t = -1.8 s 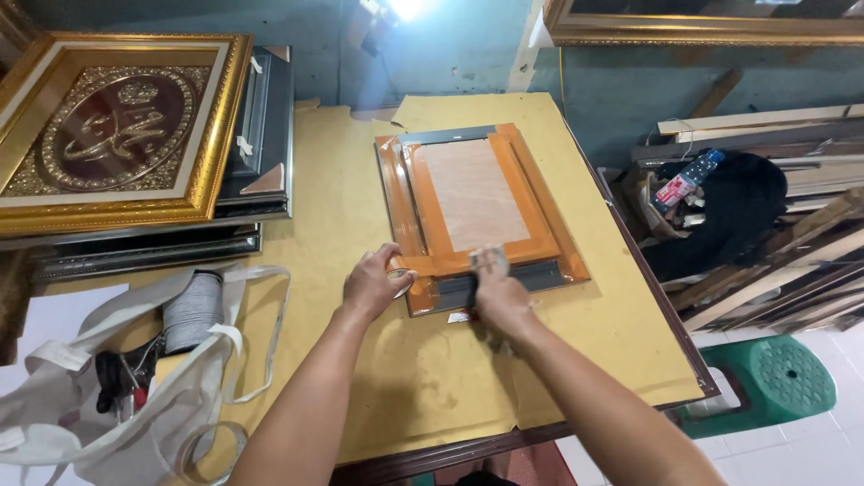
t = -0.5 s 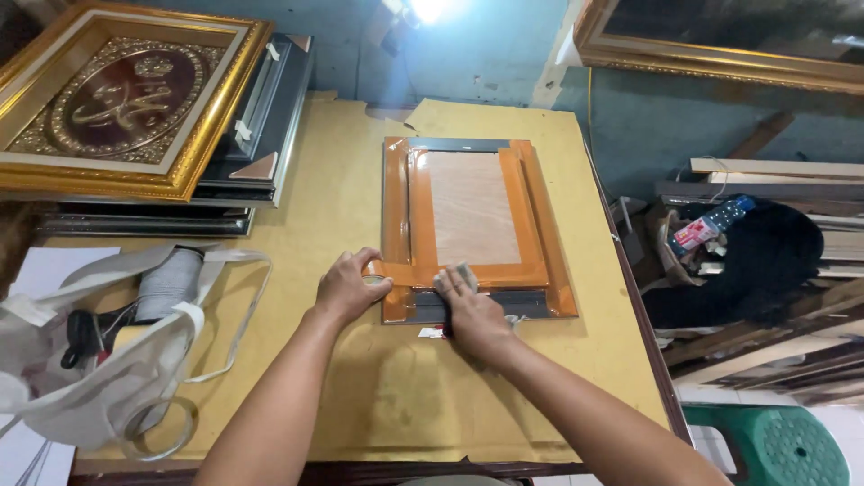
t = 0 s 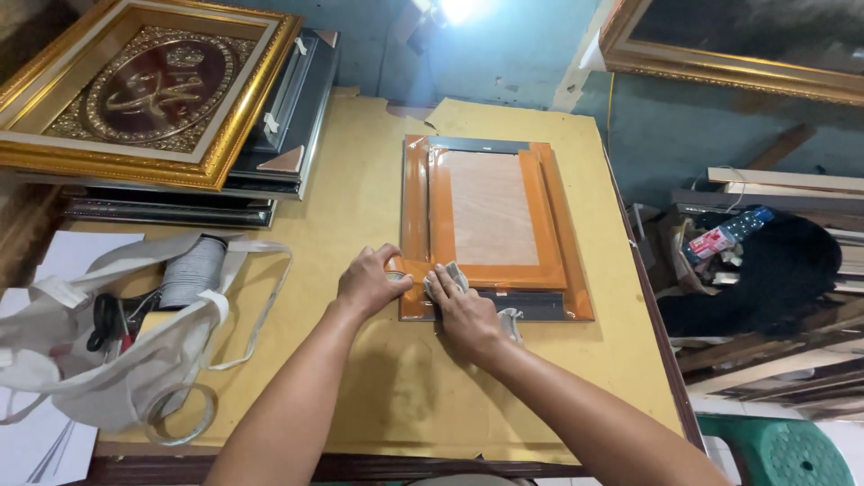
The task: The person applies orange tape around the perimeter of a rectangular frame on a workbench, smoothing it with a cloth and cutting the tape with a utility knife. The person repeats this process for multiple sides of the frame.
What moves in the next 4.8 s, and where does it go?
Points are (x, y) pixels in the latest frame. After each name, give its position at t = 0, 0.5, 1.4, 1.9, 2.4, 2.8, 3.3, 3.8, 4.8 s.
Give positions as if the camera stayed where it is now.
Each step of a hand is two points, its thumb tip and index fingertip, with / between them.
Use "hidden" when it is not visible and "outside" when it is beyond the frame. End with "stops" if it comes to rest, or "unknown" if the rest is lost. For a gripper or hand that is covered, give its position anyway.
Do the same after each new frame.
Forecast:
orange tape roll: (393, 273) (390, 272) (389, 271) (391, 261) (390, 261) (364, 258) (365, 286) (370, 290) (513, 309)
gray cloth rag: (460, 283) (520, 279) (590, 331) stops
red utility knife: (461, 331) (461, 331) (476, 344) (458, 301) (442, 299) (455, 316) (427, 258) (424, 256) (517, 377)
left hand: (412, 278)/(400, 257) (410, 279)/(398, 257) (413, 267)/(369, 255) (418, 265)/(382, 244) (419, 270)/(383, 247) (392, 259)/(347, 252) (384, 293)/(355, 295) (391, 302)/(361, 296) (531, 338)/(515, 328)
right hand: (445, 325)/(434, 276) (518, 300)/(508, 264) (478, 354)/(484, 342) (439, 290)/(450, 301) (420, 297)/(433, 308) (436, 317)/(445, 328) (415, 285)/(438, 267) (420, 270)/(435, 264) (527, 366)/(525, 360)

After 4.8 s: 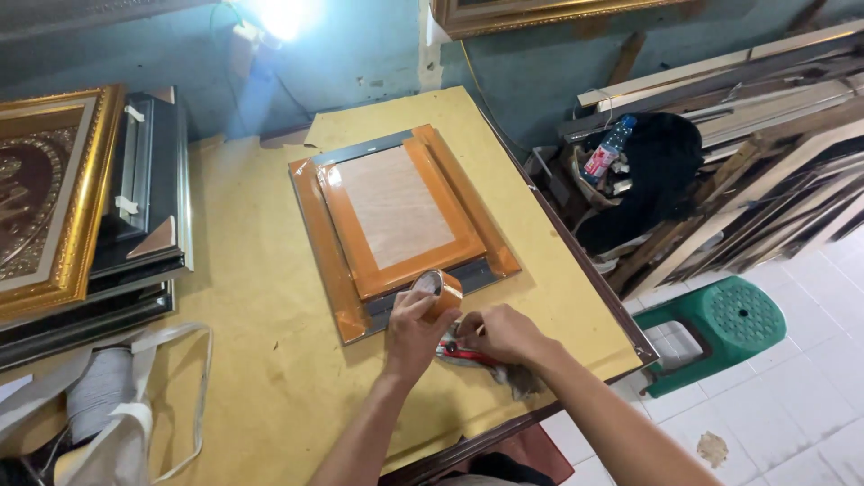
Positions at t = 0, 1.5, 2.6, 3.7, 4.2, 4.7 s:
orange tape roll: (436, 294) (373, 312) (373, 292) (367, 284) stops
left hand: (461, 315)/(445, 311) (410, 329)/(394, 330) (404, 310)/(394, 309) (398, 304)/(385, 307) stops
right hand: (467, 341)/(465, 336) (406, 325)/(411, 307) (404, 306)/(417, 277) (398, 277)/(396, 249) (400, 271)/(390, 242) (397, 277)/(388, 245)

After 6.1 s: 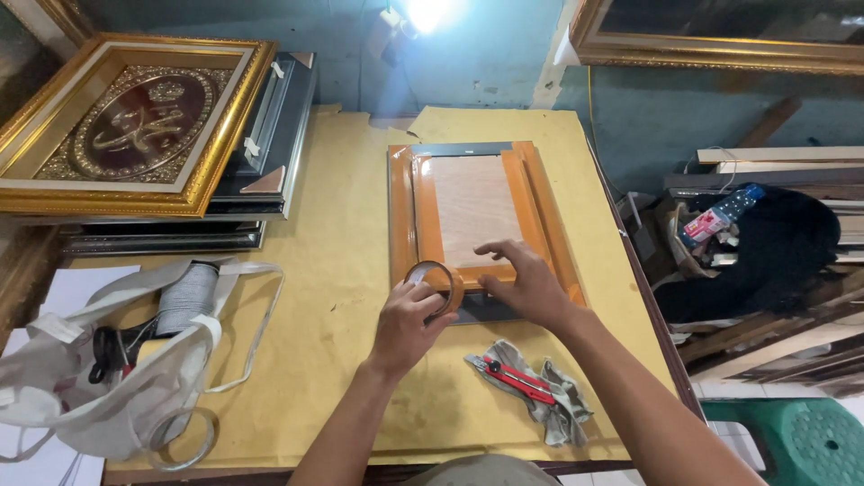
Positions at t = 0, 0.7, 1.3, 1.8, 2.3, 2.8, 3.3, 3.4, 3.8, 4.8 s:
orange tape roll: (433, 289) (433, 287) (368, 307) (372, 308) (395, 307) (397, 303) (397, 300) stops
left hand: (458, 316)/(439, 314) (451, 315)/(431, 310) (382, 326)/(367, 294) (399, 313)/(361, 284) (419, 317)/(386, 288) (422, 311)/(387, 285) (420, 311)/(388, 284) (420, 311)/(389, 284) (420, 311)/(390, 285) (411, 300)/(398, 284)
right hand: (482, 285)/(478, 252) (476, 291)/(470, 276) (548, 282)/(550, 283) (561, 297)/(566, 296) (567, 296)/(573, 299) (564, 295)/(569, 298) (562, 291)/(584, 285) stops

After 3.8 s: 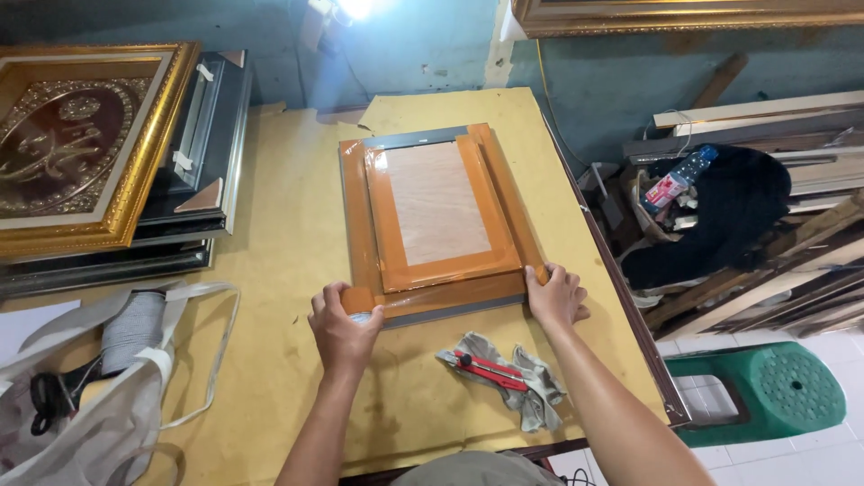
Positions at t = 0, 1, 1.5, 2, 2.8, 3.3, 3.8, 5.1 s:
orange tape roll: (358, 304) (352, 303) (333, 315) (345, 305) (354, 300) (352, 300) stops
gray cloth rag: (518, 382) (518, 382) (518, 382) (518, 382) (518, 382) (518, 382) (525, 384) (513, 301)
left hand: (381, 315)/(347, 292) (371, 304)/(356, 289) (355, 307)/(322, 301) (371, 308)/(333, 292) (379, 312)/(351, 287) (377, 314)/(350, 290) (376, 314)/(339, 294) (373, 315)/(337, 296)
right hand: (527, 270)/(547, 271) (527, 273)/(547, 271) (526, 274)/(546, 271) (525, 274)/(546, 271) (407, 322)/(393, 303) (491, 294)/(490, 288) (535, 418)/(528, 362) (473, 311)/(467, 301)

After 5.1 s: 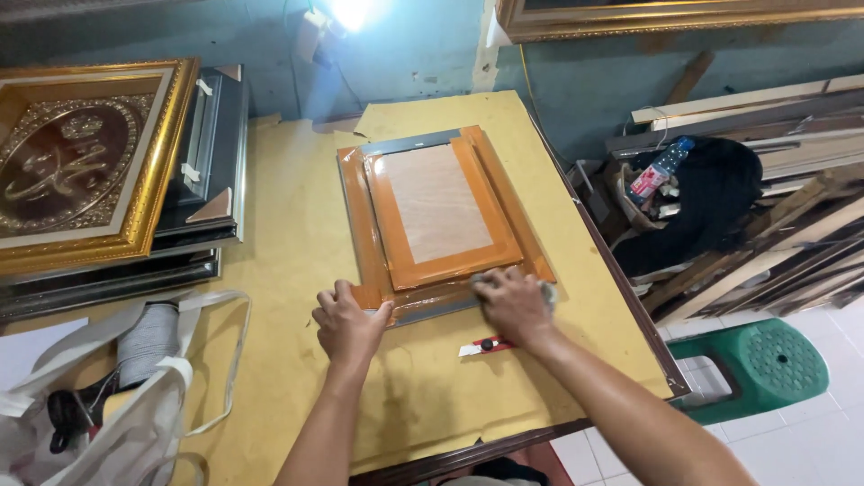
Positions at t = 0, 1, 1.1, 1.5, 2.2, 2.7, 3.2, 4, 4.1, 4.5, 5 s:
orange tape roll: (363, 300) (363, 299) (361, 300) (359, 302) (350, 304) (344, 304) (346, 301) (331, 305) (332, 305) (327, 305) (324, 304)
gray cloth rag: (520, 288) (552, 292) (519, 291) (456, 296) (418, 299) (411, 300) (395, 304) (384, 307) (378, 304) (371, 317) (372, 310)
left hand: (389, 308)/(352, 292) (388, 308)/(351, 293) (388, 308)/(350, 294) (383, 309)/(347, 296) (378, 309)/(344, 297) (372, 309)/(338, 297) (374, 308)/(339, 297) (354, 310)/(321, 297) (354, 313)/(322, 297) (347, 311)/(317, 297) (344, 313)/(315, 296)
right hand: (483, 299)/(475, 290) (510, 288)/(507, 283) (475, 294)/(474, 287) (430, 311)/(415, 304) (403, 320)/(381, 300) (406, 318)/(382, 304) (402, 329)/(387, 306) (390, 333)/(375, 310) (385, 329)/(369, 306) (377, 349)/(365, 319) (372, 337)/(365, 308)

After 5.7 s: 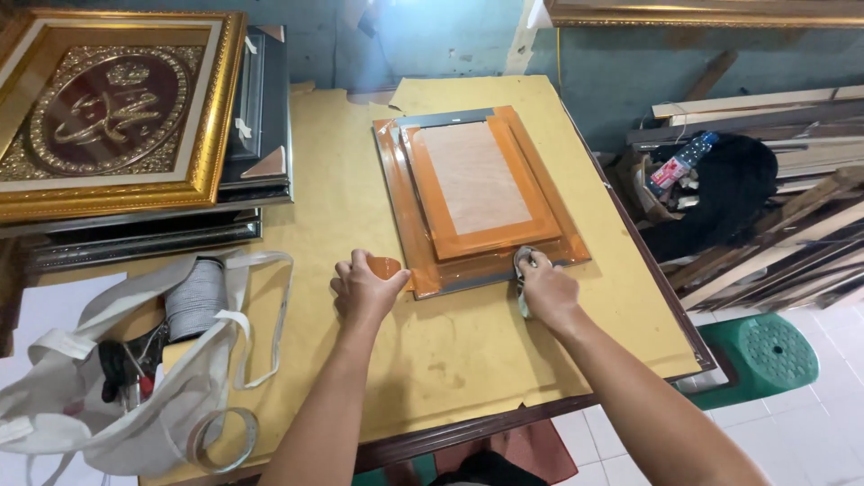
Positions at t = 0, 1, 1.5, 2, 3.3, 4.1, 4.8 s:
orange tape roll: (382, 270) (404, 270) (404, 270) (399, 272) (376, 279) (457, 272) (532, 256)
gray cloth rag: (525, 274) (606, 259) (615, 249) (615, 249) (615, 249) (615, 249) (611, 303)
red utility knife: (544, 316) (544, 316) (546, 300) (465, 300) (443, 332) (527, 320) (527, 320)
left hand: (406, 277)/(370, 262) (566, 301)/(537, 272) (576, 301)/(565, 305) (424, 274)/(406, 264) (387, 273)/(363, 269) (480, 294)/(444, 291) (546, 277)/(518, 272)
right hand: (533, 282)/(521, 267) (626, 257)/(616, 241) (610, 265)/(625, 278) (466, 288)/(462, 300) (428, 332)/(436, 350) (525, 292)/(528, 291) (582, 247)/(568, 265)

